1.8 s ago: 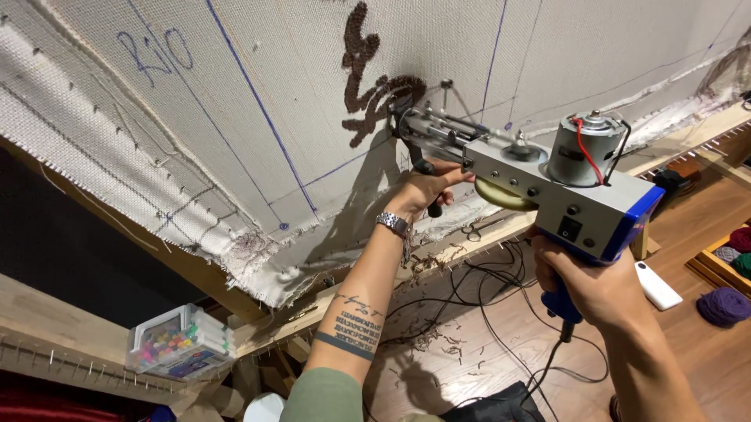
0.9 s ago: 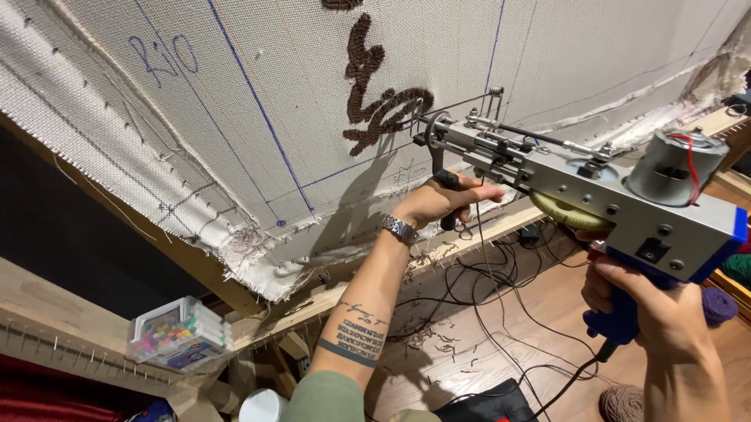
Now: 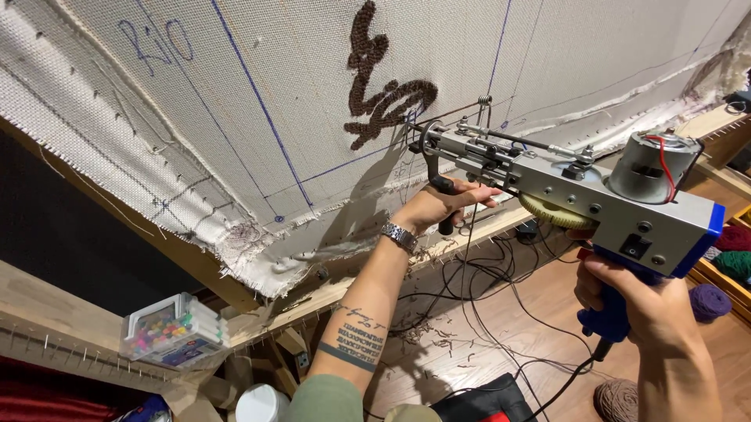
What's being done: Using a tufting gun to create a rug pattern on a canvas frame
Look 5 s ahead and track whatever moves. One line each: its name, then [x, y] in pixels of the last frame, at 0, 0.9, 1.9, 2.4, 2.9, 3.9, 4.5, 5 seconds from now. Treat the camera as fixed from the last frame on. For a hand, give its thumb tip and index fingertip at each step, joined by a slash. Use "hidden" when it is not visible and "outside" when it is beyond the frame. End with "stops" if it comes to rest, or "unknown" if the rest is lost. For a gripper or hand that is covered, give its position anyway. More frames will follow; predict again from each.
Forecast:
silver and blue tufting gun: [587, 202] [542, 195] [558, 192] [619, 203] [594, 205] [534, 192] [537, 180] [585, 195]
left hand: [486, 193]/[496, 192] [460, 171]/[453, 185] [472, 181]/[467, 184] [506, 195]/[513, 194] [493, 204]/[473, 199] [463, 176]/[466, 178] [458, 167]/[462, 165] [486, 188]/[487, 188]
right hand: [590, 262]/[585, 252] [538, 244]/[534, 230] [552, 249]/[559, 254] [616, 270]/[605, 262] [594, 269]/[589, 263] [531, 241]/[533, 241] [528, 232]/[529, 240] [583, 260]/[587, 250]

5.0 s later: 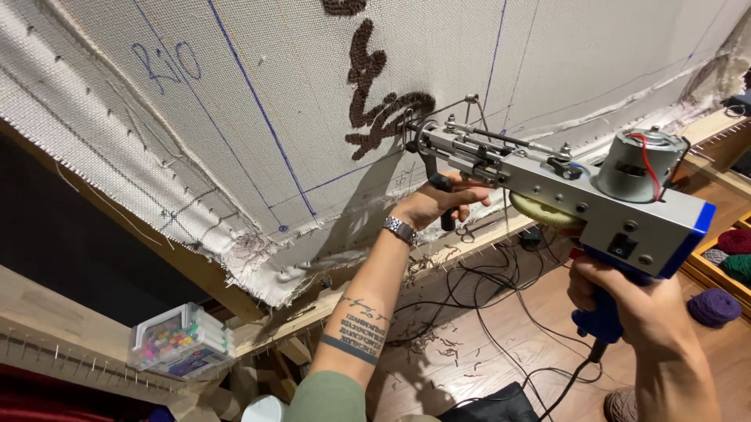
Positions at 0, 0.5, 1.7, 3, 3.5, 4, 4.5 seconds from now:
silver and blue tufting gun: [578, 199] [604, 207] [634, 212] [596, 213] [592, 209] [562, 199] [529, 198]
left hand: [482, 194]/[483, 195] [497, 200]/[495, 195] [404, 138]/[413, 132] [501, 211]/[501, 212] [498, 211]/[500, 206] [479, 196]/[485, 191] [459, 183]/[449, 183]
right hand: [578, 263]/[582, 253] [606, 275]/[592, 260] [636, 283]/[616, 271] [601, 277]/[596, 265] [595, 273]/[591, 264] [559, 256]/[561, 246] [525, 250]/[525, 251]

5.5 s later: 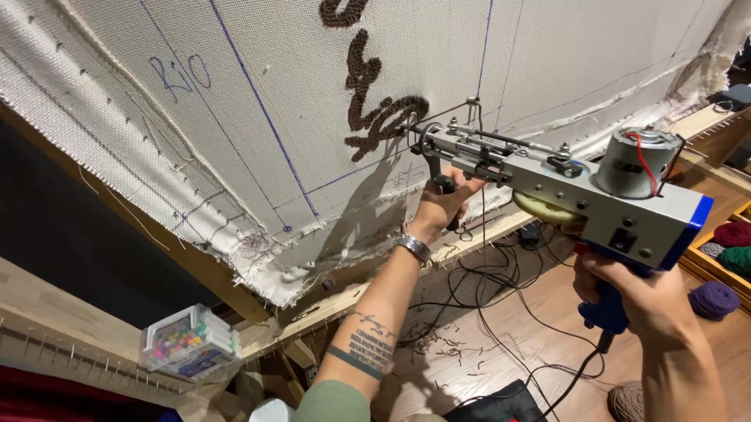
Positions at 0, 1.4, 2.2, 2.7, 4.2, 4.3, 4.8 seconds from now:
silver and blue tufting gun: [581, 197] [629, 201] [627, 206] [622, 206] [580, 199] [580, 199] [570, 193]
left hand: [470, 186]/[468, 184] [477, 185]/[483, 156] [438, 167]/[429, 162] [410, 142]/[400, 127] [486, 203]/[491, 207] stops
right hand: [584, 255]/[576, 239] [632, 267]/[614, 255] [630, 276]/[614, 263] [630, 276]/[612, 261] [588, 260]/[578, 254] [587, 258]/[578, 252] [577, 253]/[574, 244]

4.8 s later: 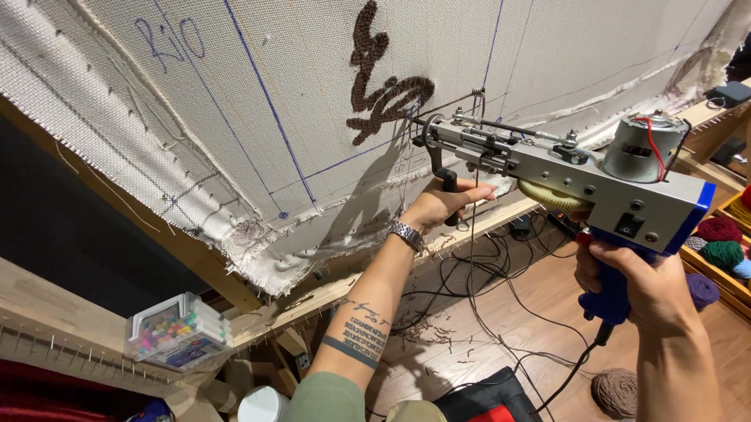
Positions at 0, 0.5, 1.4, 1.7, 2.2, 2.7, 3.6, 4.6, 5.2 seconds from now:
silver and blue tufting gun: [584, 185] [530, 178] [539, 171] [584, 184] [603, 191] [630, 180] [582, 180] [531, 177] [533, 168]
left hand: [490, 190]/[493, 194] [457, 163]/[455, 161] [450, 160]/[452, 159] [481, 186]/[494, 179] [498, 188]/[504, 187] [510, 182]/[521, 176] [489, 191]/[495, 194] [459, 166]/[463, 168] [456, 155]/[461, 151]
right hand: [592, 246]/[588, 237] [537, 239]/[544, 232] [535, 222]/[532, 216] [591, 245]/[583, 234] [613, 254]/[604, 240] [639, 253]/[619, 236] [594, 245]/[582, 231] [531, 230]/[523, 225] [525, 219]/[520, 219]

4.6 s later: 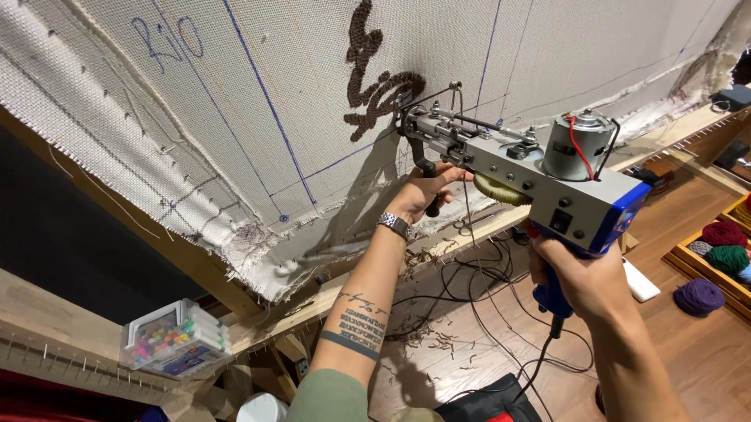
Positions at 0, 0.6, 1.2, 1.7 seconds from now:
silver and blue tufting gun: [537, 183] [540, 174] [599, 196] [621, 224]
left hand: [462, 171]/[466, 173] [459, 159]/[464, 156] [494, 196]/[507, 190] [512, 218]/[496, 214]
right hand: [538, 238]/[529, 233] [532, 227]/[527, 227] [609, 263]/[593, 251] [633, 290]/[614, 274]

